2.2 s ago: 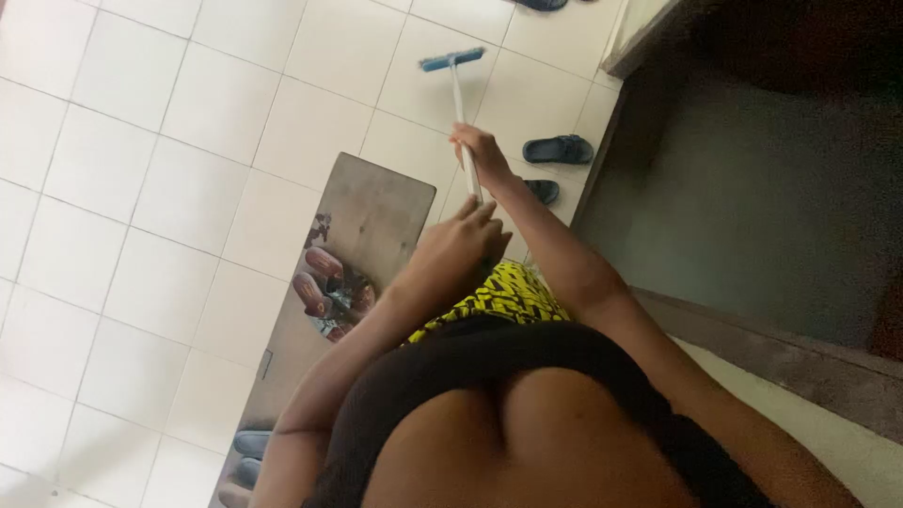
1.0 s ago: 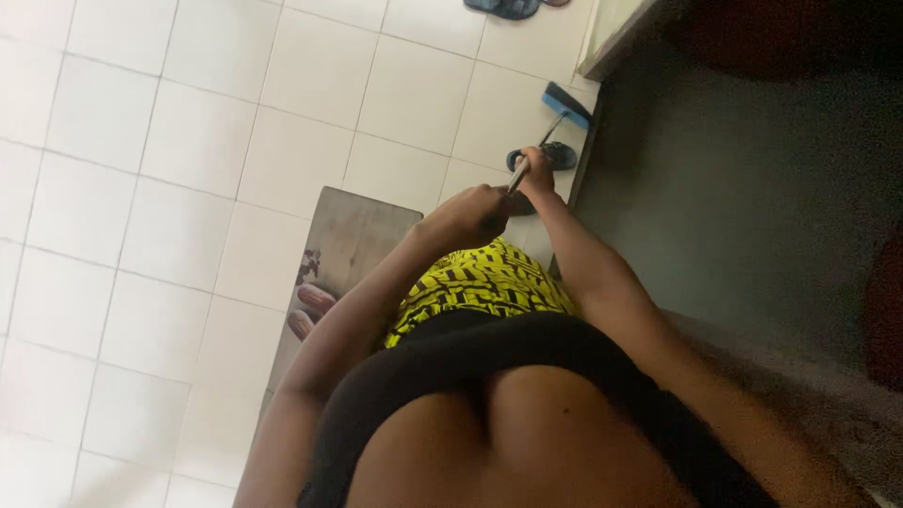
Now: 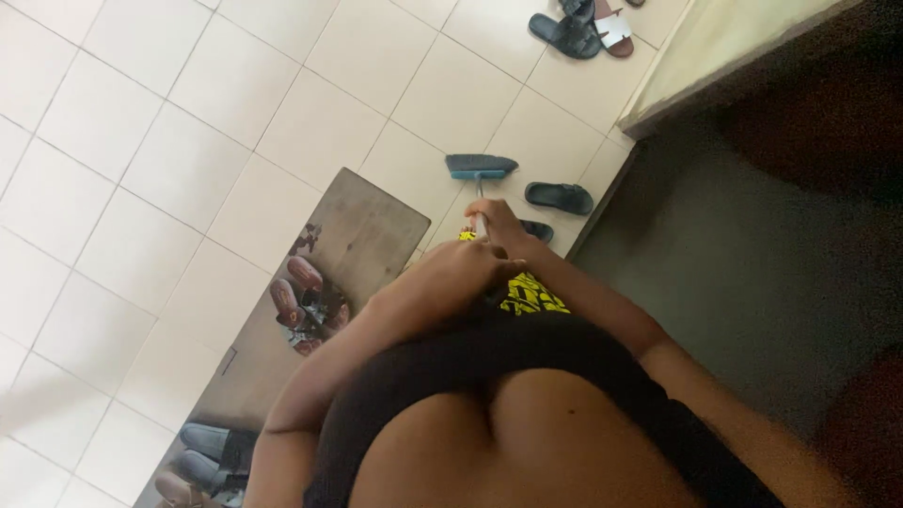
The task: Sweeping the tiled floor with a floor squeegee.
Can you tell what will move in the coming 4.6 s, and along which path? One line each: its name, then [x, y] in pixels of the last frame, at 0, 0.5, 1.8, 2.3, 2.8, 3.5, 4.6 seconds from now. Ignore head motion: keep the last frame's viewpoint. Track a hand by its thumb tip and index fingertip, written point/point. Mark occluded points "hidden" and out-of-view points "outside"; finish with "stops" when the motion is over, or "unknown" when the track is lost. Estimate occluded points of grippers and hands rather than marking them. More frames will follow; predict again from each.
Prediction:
blue-headed broom with long silver handle: [480, 190] [481, 123] [472, 95] [451, 186] [459, 64] [497, 49] outside
left hand: [493, 287]/[525, 266] [495, 244]/[506, 230] [523, 240]/[547, 179] [536, 280]/[554, 233] [527, 184]/[546, 150] [523, 133]/[547, 136] [470, 50]/[502, 33]
right hand: [471, 214]/[470, 213] [469, 147]/[469, 149] [456, 136]/[451, 133] [436, 222]/[433, 211] [446, 100]/[443, 98] [485, 89]/[490, 93] [445, 32]/[451, 43]

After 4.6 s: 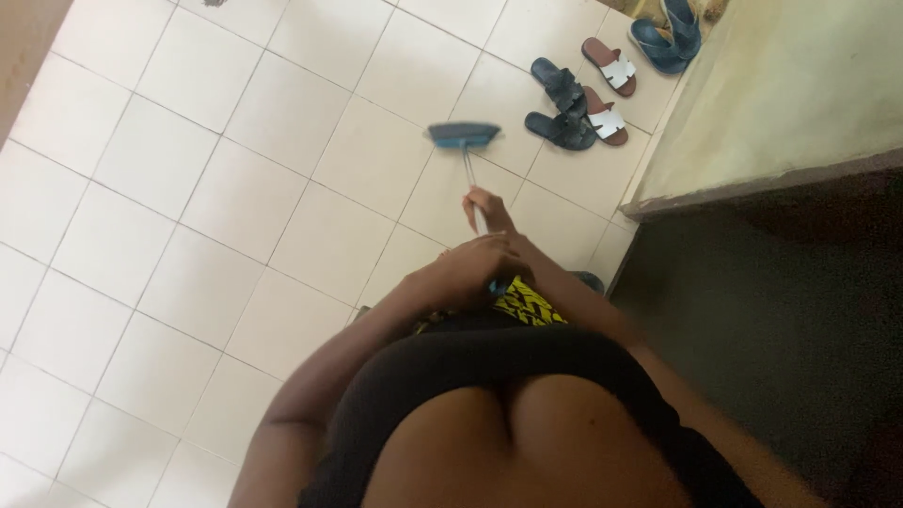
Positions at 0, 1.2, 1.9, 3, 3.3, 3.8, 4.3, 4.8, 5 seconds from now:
blue-headed broom with long silver handle: [470, 176] [511, 86] [540, 99] outside outside outside outside outside outside
left hand: [503, 297]/[534, 282] [575, 158]/[556, 163] [595, 193]/[577, 196] [520, 44]/[510, 40] [517, 35]/[511, 32] outside outside outside outside
right hand: [460, 201]/[466, 208] [501, 124]/[503, 118] [518, 146]/[526, 150] [486, 26]/[494, 31] [489, 7]/[494, 22] outside outside outside outside

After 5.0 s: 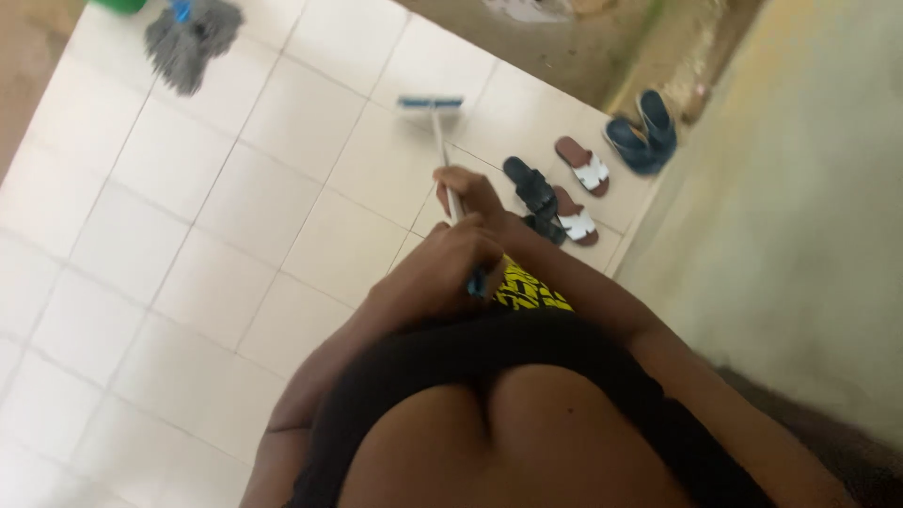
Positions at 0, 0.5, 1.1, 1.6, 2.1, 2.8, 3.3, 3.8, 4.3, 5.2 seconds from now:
blue-headed broom with long silver handle: [444, 158] [404, 153] [421, 145] [417, 143] [385, 237] [435, 365] [405, 394] [446, 426] [386, 374] [392, 286]
left hand: [486, 290]/[481, 288] [472, 231]/[459, 241] [521, 229]/[513, 240] [509, 180]/[499, 194] [559, 237]/[548, 221] [567, 384]/[560, 391] [552, 434]/[548, 466] [520, 457]/[526, 468] [491, 402]/[491, 400] [517, 326]/[500, 335]
right hand: [436, 184]/[437, 177] [409, 179]/[405, 171] [436, 187]/[432, 167] [428, 164]/[424, 153] [437, 222]/[409, 225] [468, 351]/[450, 349] [418, 375]/[412, 371] [469, 408]/[464, 400] [411, 367]/[403, 352] [430, 296]/[429, 292]

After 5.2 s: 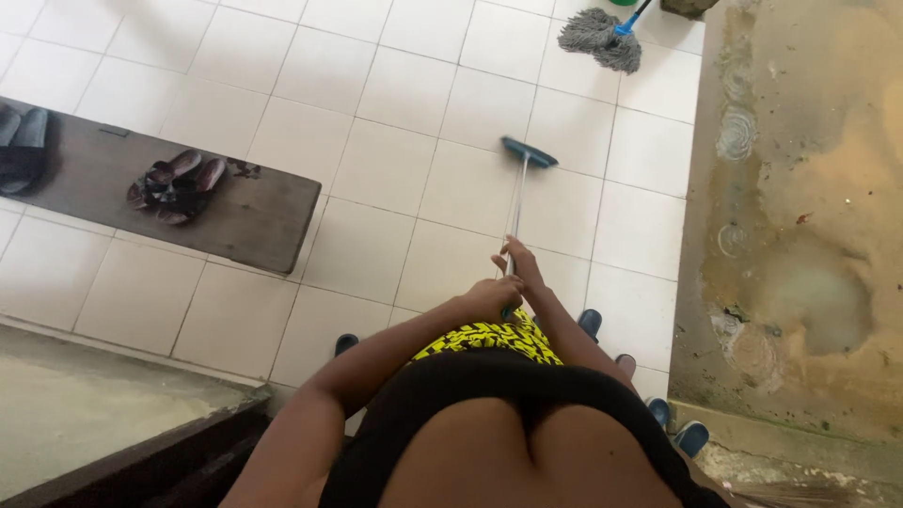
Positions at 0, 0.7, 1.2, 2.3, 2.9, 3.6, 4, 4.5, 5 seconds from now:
blue-headed broom with long silver handle: [518, 209] [493, 262] [513, 204] [533, 141] [539, 167] [502, 113] [457, 135] [465, 99] [466, 150]
left hand: [523, 325]/[507, 313] [553, 335]/[529, 338] [522, 303]/[516, 292] [572, 231]/[549, 226] [620, 201]/[600, 215] [538, 182]/[507, 190] [493, 169]/[473, 186] [482, 184]/[460, 182] [491, 162]/[473, 182]
right hand: [500, 253]/[503, 251] [498, 281]/[504, 266] [491, 238]/[496, 234] [510, 184]/[515, 182] [525, 202]/[524, 193] [475, 155]/[481, 162] [433, 177]/[444, 188] [445, 151]/[453, 155] [459, 186]/[460, 176]

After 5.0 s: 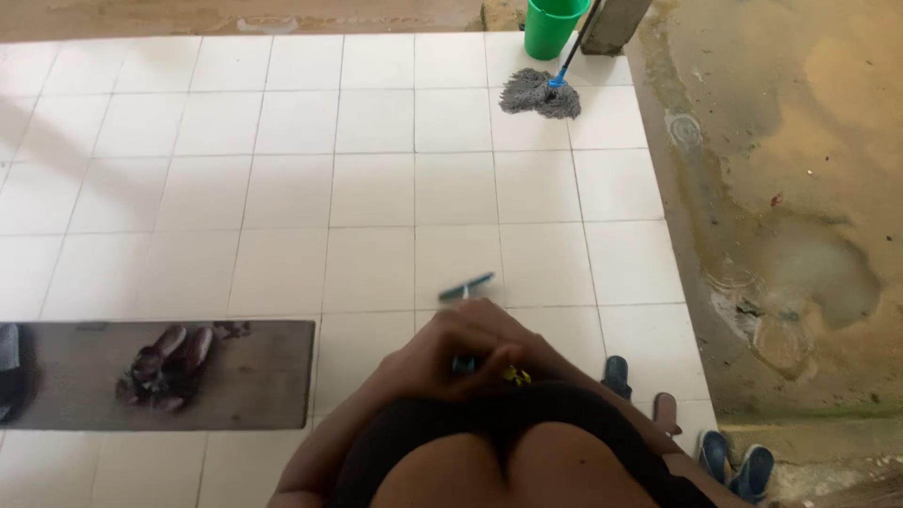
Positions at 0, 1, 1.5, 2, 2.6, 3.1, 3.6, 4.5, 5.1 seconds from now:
blue-headed broom with long silver handle: [467, 296] outside [568, 489] [567, 437] outside [545, 445] [509, 427] [448, 364] outside
left hand: [513, 351]/[496, 366] outside [672, 456]/[631, 487] outside outside outside outside [541, 482]/[517, 494] outside
right hand: [463, 313]/[460, 299] [576, 495]/[562, 456] [518, 452]/[514, 433] [537, 463]/[555, 451] outside [516, 450]/[532, 450] [492, 432]/[505, 424] [444, 392]/[443, 370] outside/[493, 506]

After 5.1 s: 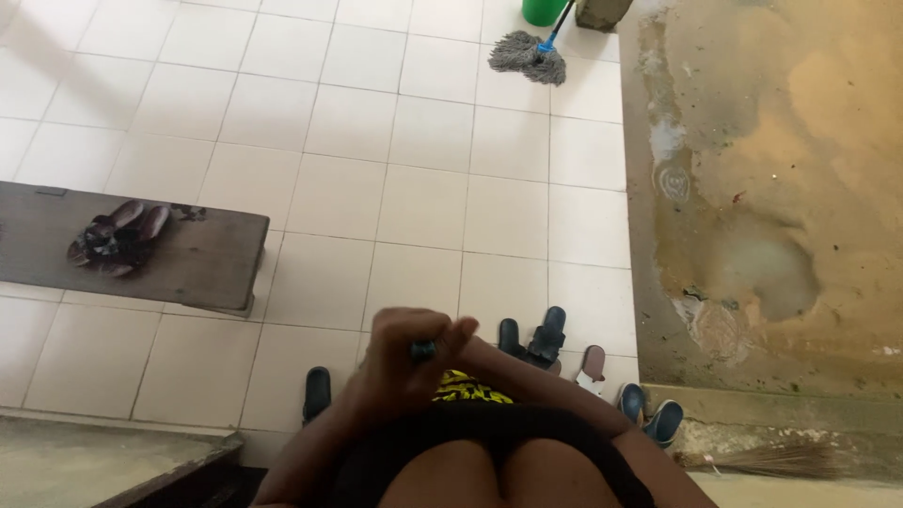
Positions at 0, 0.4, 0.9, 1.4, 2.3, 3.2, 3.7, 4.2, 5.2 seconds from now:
blue-headed broom with long silver handle: [422, 350] [423, 313] [371, 188] [319, 205] [319, 138] [369, 90] [394, 111] [384, 80] [343, 48]
left hand: [473, 327]/[436, 356] [463, 284]/[433, 309] [406, 252]/[390, 261] [350, 294]/[336, 298] [359, 188]/[336, 208] [441, 132]/[418, 145] [443, 113]/[426, 136] [428, 120]/[404, 140] [364, 92]/[344, 108]
right hand: [399, 319]/[392, 317] [392, 302]/[389, 308] [365, 210]/[380, 217] [307, 231]/[330, 234] [322, 177]/[344, 188] [369, 128]/[374, 124] [392, 148]/[402, 138] [379, 127]/[393, 132] [344, 97]/[355, 102]

